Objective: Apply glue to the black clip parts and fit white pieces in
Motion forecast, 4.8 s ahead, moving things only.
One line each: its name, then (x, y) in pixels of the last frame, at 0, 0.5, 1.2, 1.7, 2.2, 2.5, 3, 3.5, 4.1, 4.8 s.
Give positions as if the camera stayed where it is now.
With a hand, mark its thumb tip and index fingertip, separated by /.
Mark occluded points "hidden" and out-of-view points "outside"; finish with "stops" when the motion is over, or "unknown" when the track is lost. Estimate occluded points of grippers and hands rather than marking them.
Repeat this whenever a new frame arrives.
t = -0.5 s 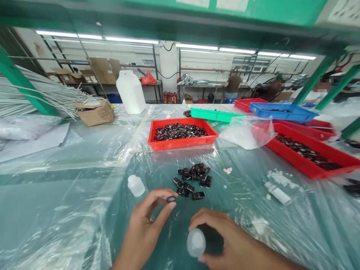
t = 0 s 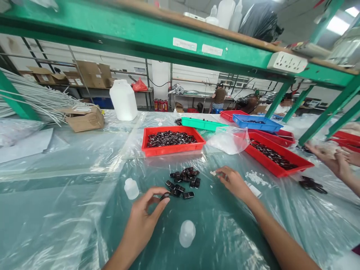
black clip part: (165, 196) (166, 200) (163, 197) (168, 198) (173, 199) (188, 177) (170, 191) (169, 194) (169, 193) (167, 195)
small white insert: hidden (209, 171) (164, 194) (174, 188) (183, 183) (187, 181) hidden hidden hidden hidden
right hand: (215, 175)/(215, 174) (205, 172)/(205, 171) (168, 199)/(162, 197) (171, 194)/(162, 191) (178, 196)/(178, 192) (193, 173)/(190, 171) (239, 151)/(215, 149) (269, 148)/(250, 142) (263, 145)/(249, 142) (244, 169)/(245, 168)

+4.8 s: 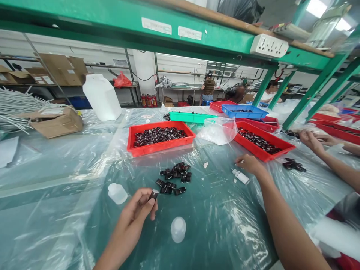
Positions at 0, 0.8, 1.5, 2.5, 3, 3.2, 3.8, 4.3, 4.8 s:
black clip part: (152, 197) (151, 211) (153, 213) (152, 213) (154, 214) (154, 214) (152, 215) (146, 204) (165, 158)
small white insert: (236, 164) (152, 205) (157, 205) (158, 204) (160, 205) (160, 206) (158, 208) (150, 199) (166, 153)
left hand: (153, 196)/(155, 200) (152, 213)/(155, 208) (157, 215)/(161, 208) (155, 217)/(160, 212) (155, 217)/(160, 215) (154, 218)/(161, 215) (154, 220)/(161, 216) (146, 208)/(149, 199) (169, 154)/(166, 151)
right hand: (233, 159)/(234, 158) (158, 205)/(151, 209) (164, 208)/(158, 210) (161, 200)/(158, 205) (165, 206)/(159, 206) (166, 207)/(159, 207) (166, 210)/(153, 212) (178, 182)/(169, 176) (191, 166)/(187, 163)

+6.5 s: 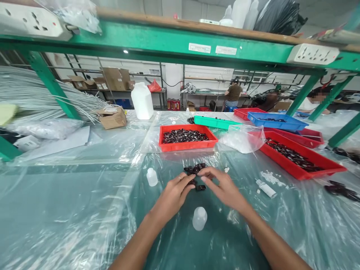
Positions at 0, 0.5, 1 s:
translucent glue squeeze bottle: (200, 218) (207, 212) (212, 194)
black clip part: (195, 176) (188, 185) (192, 194)
left hand: (195, 184)/(197, 177) (189, 186)/(191, 184) (190, 197)/(196, 190)
right hand: (201, 180)/(199, 178) (210, 224)/(200, 206) (214, 198)/(207, 183)

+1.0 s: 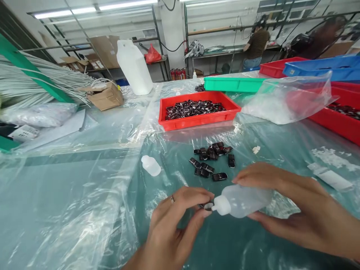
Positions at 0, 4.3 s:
translucent glue squeeze bottle: (243, 200) (260, 193)
left hand: (204, 209)/(214, 201) (212, 209)/(208, 199)
right hand: (250, 211)/(238, 186) (266, 195)/(253, 175)

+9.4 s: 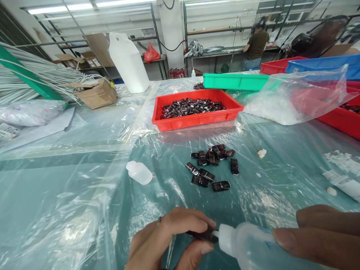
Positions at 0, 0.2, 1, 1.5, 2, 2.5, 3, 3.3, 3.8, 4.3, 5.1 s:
translucent glue squeeze bottle: hidden hidden hidden (211, 246) (205, 255) stops
black clip part: hidden hidden hidden (165, 186) (170, 198) (163, 210) (160, 223) (158, 227) (169, 204) (170, 206) (163, 226)
small white insert: hidden hidden hidden hidden hidden (264, 155) (152, 232) (154, 229) hidden hidden hidden
small white insert: hidden hidden hidden hidden hidden hidden hidden hidden hidden (249, 187) (173, 220)

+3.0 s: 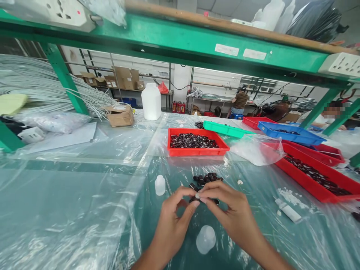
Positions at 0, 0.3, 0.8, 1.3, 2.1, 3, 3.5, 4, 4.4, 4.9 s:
translucent glue squeeze bottle: (206, 239) (206, 239) (206, 239) (206, 239) (206, 239) (206, 239) (206, 239) (206, 239) (206, 239) (220, 210)
black clip part: (195, 199) (194, 201) (193, 197) (193, 197) (194, 203) (191, 206) (193, 154) hidden hidden hidden
black clip part: (213, 201) (213, 201) (213, 201) (213, 201) (213, 201) (213, 201) (213, 201) (217, 201) (201, 197) (196, 192)
small white insert: hidden hidden hidden (230, 196) (200, 198) (197, 201) hidden hidden hidden hidden
left hand: (197, 198)/(199, 199) (197, 200)/(200, 204) (196, 197)/(198, 197) (196, 199)/(199, 198) (199, 203)/(203, 206) (195, 204)/(201, 204) (202, 153)/(199, 149) (202, 180)/(197, 187) (204, 197)/(204, 196) (198, 195)/(201, 190)
right hand: (204, 198)/(197, 198) (203, 202)/(196, 201) (233, 185)/(233, 185) (228, 195)/(228, 198) (207, 199)/(202, 198) (203, 207)/(196, 211) (229, 177)/(227, 172) (214, 202)/(214, 201) (211, 207)/(206, 202) (221, 223)/(218, 208)

